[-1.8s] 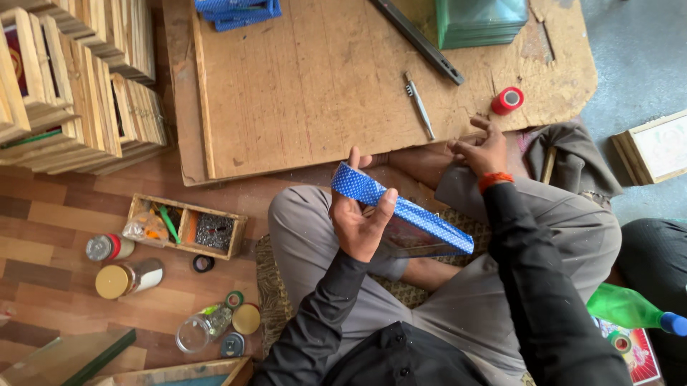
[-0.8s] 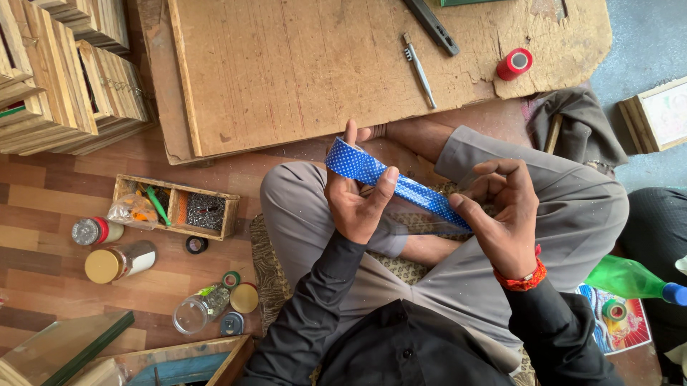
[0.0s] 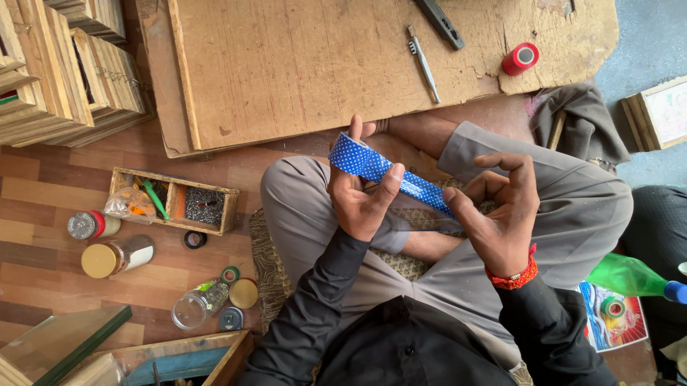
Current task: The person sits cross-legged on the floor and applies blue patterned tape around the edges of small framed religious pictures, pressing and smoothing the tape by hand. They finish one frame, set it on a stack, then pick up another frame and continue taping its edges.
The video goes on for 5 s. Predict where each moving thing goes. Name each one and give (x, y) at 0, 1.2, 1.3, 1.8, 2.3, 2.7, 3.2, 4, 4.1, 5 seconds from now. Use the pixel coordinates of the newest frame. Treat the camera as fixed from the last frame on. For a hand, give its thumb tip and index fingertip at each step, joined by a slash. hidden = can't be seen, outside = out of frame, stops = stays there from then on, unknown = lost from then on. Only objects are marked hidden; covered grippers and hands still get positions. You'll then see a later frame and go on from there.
picture frame edged with blue dotted tape: (416, 199) (429, 193) (430, 190) (435, 195) (420, 195) (405, 196) (402, 206) (423, 209) (426, 209) (410, 209)
roll of blue dotted tape: (348, 153) (354, 145) (356, 145) (359, 146) (334, 157) (343, 166) (350, 185) (355, 184) (353, 188) (351, 204)
left hand: (397, 169)/(353, 121) (404, 159)/(360, 114) (405, 159)/(361, 114) (407, 156)/(366, 115) (386, 164)/(337, 124) (394, 175)/(345, 133) (401, 209)/(342, 151) (412, 216)/(344, 149) (415, 215)/(345, 153) (409, 218)/(341, 173)
right hand: (448, 191)/(482, 163) (453, 221)/(461, 193) (450, 210)/(459, 186) (458, 220)/(459, 199) (463, 223)/(492, 210) (424, 210)/(426, 185) (414, 227)/(405, 189) (441, 221)/(467, 202) (450, 220)/(471, 206) (446, 220)/(453, 200)

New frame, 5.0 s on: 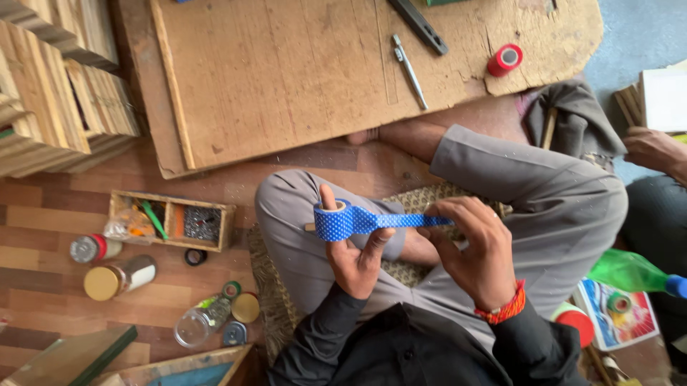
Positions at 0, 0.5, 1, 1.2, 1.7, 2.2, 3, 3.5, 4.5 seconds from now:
picture frame edged with blue dotted tape: (391, 223) (392, 230) (385, 226) (384, 232) (367, 238) (366, 239) (371, 237) (373, 234) (389, 191)
roll of blue dotted tape: (333, 221) (332, 225) (317, 222) (317, 226) (316, 230) (315, 233) (315, 232) (316, 229) (426, 176)
left hand: (390, 231)/(323, 190) (387, 238)/(322, 193) (371, 234)/(307, 191) (370, 240)/(307, 193) (366, 249)/(309, 197) (369, 254)/(308, 199) (367, 252)/(307, 199) (368, 252)/(310, 202) (459, 226)/(438, 145)
right hand: (428, 232)/(432, 212) (424, 244)/(433, 221) (411, 232)/(420, 226) (427, 233)/(447, 191) (415, 235)/(417, 203) (414, 227)/(431, 205) (415, 224)/(420, 186) (412, 252)/(400, 230) (437, 230)/(438, 209)

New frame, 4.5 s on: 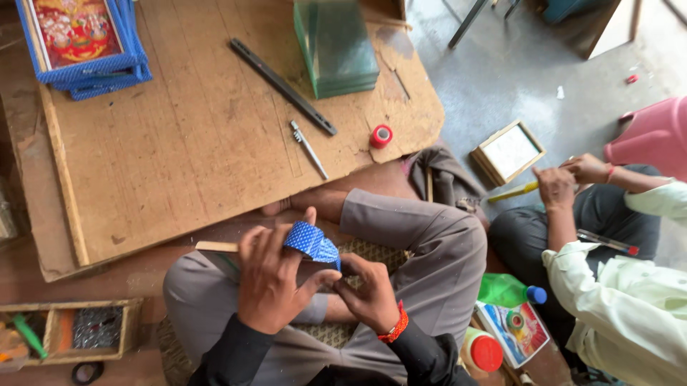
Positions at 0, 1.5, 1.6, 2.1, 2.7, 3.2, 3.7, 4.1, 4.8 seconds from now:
picture frame edged with blue dotted tape: (281, 255) (284, 263) (284, 261) (290, 264) (289, 264) (292, 274) (271, 269) (258, 284) (281, 276)
roll of blue dotted tape: (304, 238) (198, 215) (202, 217) (209, 224) (216, 227) (216, 231) (187, 247) (170, 261) (183, 260)
left hand: (337, 275)/(309, 212) (238, 222)/(193, 192) (241, 225)/(197, 192) (246, 226)/(201, 200) (247, 227)/(205, 205) (237, 233)/(208, 208) (245, 255)/(182, 218) (222, 258)/(163, 234) (232, 257)/(177, 233)
right hand: (333, 283)/(330, 264) (330, 277)/(330, 259) (340, 263)/(338, 251) (348, 249)/(341, 236) (342, 259)/(317, 232) (250, 244)/(239, 216) (287, 250)/(297, 249) (268, 273)/(269, 246) (326, 296)/(330, 260)

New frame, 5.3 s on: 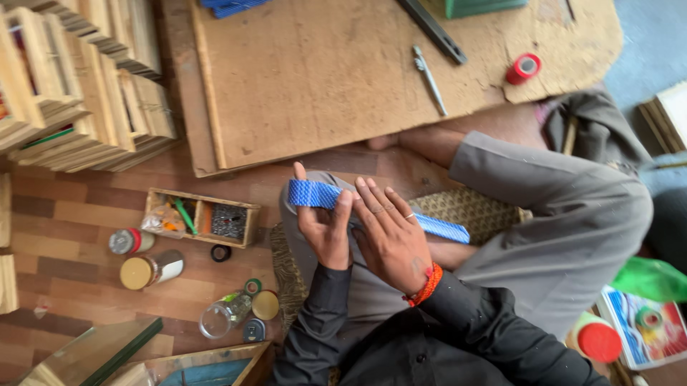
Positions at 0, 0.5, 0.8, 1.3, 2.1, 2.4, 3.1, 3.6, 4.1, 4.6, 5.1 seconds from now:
picture frame edged with blue dotted tape: (408, 221) (389, 214) (388, 212) (416, 216) (418, 192) (413, 199) (428, 227) (425, 228) (426, 231) (436, 231) (430, 228)
roll of blue dotted tape: (304, 193) (306, 193) (313, 190) (329, 175) (326, 126) (328, 139) (386, 163) (393, 163) (388, 173) (388, 183) (373, 181)
left hand: (346, 193)/(297, 165) (348, 208)/(300, 168) (358, 208)/(306, 163) (385, 200)/(323, 141) (342, 130)/(323, 99) (366, 147)/(328, 112) (418, 177)/(389, 135) (422, 177)/(399, 137) (416, 189)/(393, 144) (425, 195)/(389, 158) (407, 192)/(374, 159)
right hand: (362, 231)/(358, 193) (354, 218)/(340, 188) (411, 229)/(403, 205) (461, 242)/(467, 227) (436, 206)/(438, 183) (433, 211)/(436, 190) (481, 219)/(475, 212) (472, 236)/(457, 202) (439, 201)/(441, 200) (446, 223)/(453, 184) (469, 245)/(465, 212)

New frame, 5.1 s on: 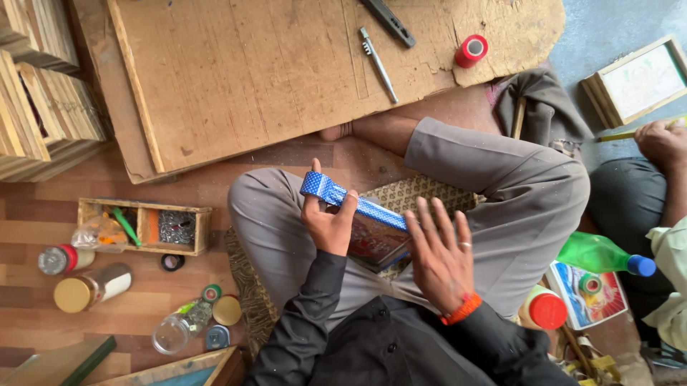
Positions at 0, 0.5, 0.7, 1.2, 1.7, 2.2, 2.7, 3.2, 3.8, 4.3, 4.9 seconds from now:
picture frame edged with blue dotted tape: (378, 231) (370, 242) (372, 249) (371, 255) (372, 256) (372, 254) (370, 237) (365, 239) (364, 241) (386, 259) (379, 264)
roll of blue dotted tape: (316, 184) (291, 209) (288, 221) (285, 224) (283, 225) (280, 233) (291, 220) (300, 205) (301, 199) (309, 200) (260, 181)
narrow clear glass strip: (355, 59) (355, 59) (356, 80) (359, 136) (336, 155) (352, 164) (321, 64) stops
left hand: (353, 194)/(315, 161) (320, 222)/(286, 193) (314, 239)/(279, 205) (310, 263)/(265, 213) (307, 264)/(257, 214) (301, 261)/(254, 218) (306, 235)/(269, 203) (307, 237)/(289, 192) (325, 232)/(303, 189) (338, 237)/(298, 186) (277, 206)/(255, 175)
right hand: (418, 244)/(413, 211) (420, 172)/(423, 159) (353, 112)/(358, 91) (334, 146)/(326, 120) (302, 240)/(300, 223) (337, 197)/(331, 180) (326, 239)/(312, 209) (323, 250)/(315, 222) (325, 257)/(325, 233) (393, 284)/(393, 265) (395, 298)/(407, 285)

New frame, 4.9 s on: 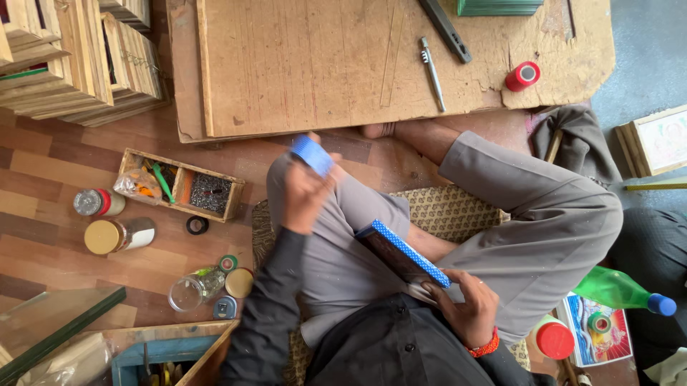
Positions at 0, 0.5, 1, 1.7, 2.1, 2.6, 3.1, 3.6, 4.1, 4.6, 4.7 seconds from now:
picture frame edged with blue dotted tape: (404, 258) (411, 228) (349, 110) outside outside stops
roll of blue dotted tape: (312, 155) (245, 114) stops
bare wooden frame with red religious picture: hidden outside outside outside outside outside (333, 48) (346, 84) (342, 87) stops
rectangular clear glass pane: hidden outside outside outside outside outside outside outside outside (346, 95) (347, 92)
left hand: (339, 173)/(318, 144) (279, 141)/(249, 117) (281, 145)/(283, 128) outside outside outside (276, 18)/(277, 19) (314, 113)/(321, 104) (283, 113)/(278, 92) (300, 131)/(288, 103) (299, 131)/(290, 104)
right hand: (428, 284)/(443, 273) (447, 235)/(460, 223) (422, 105)/(405, 108) (385, 79)/(383, 55) (462, 72)/(465, 51) (439, 107)/(433, 96) (486, 62)/(495, 25) outside outside (383, 91)/(392, 68) (379, 110)/(387, 84)

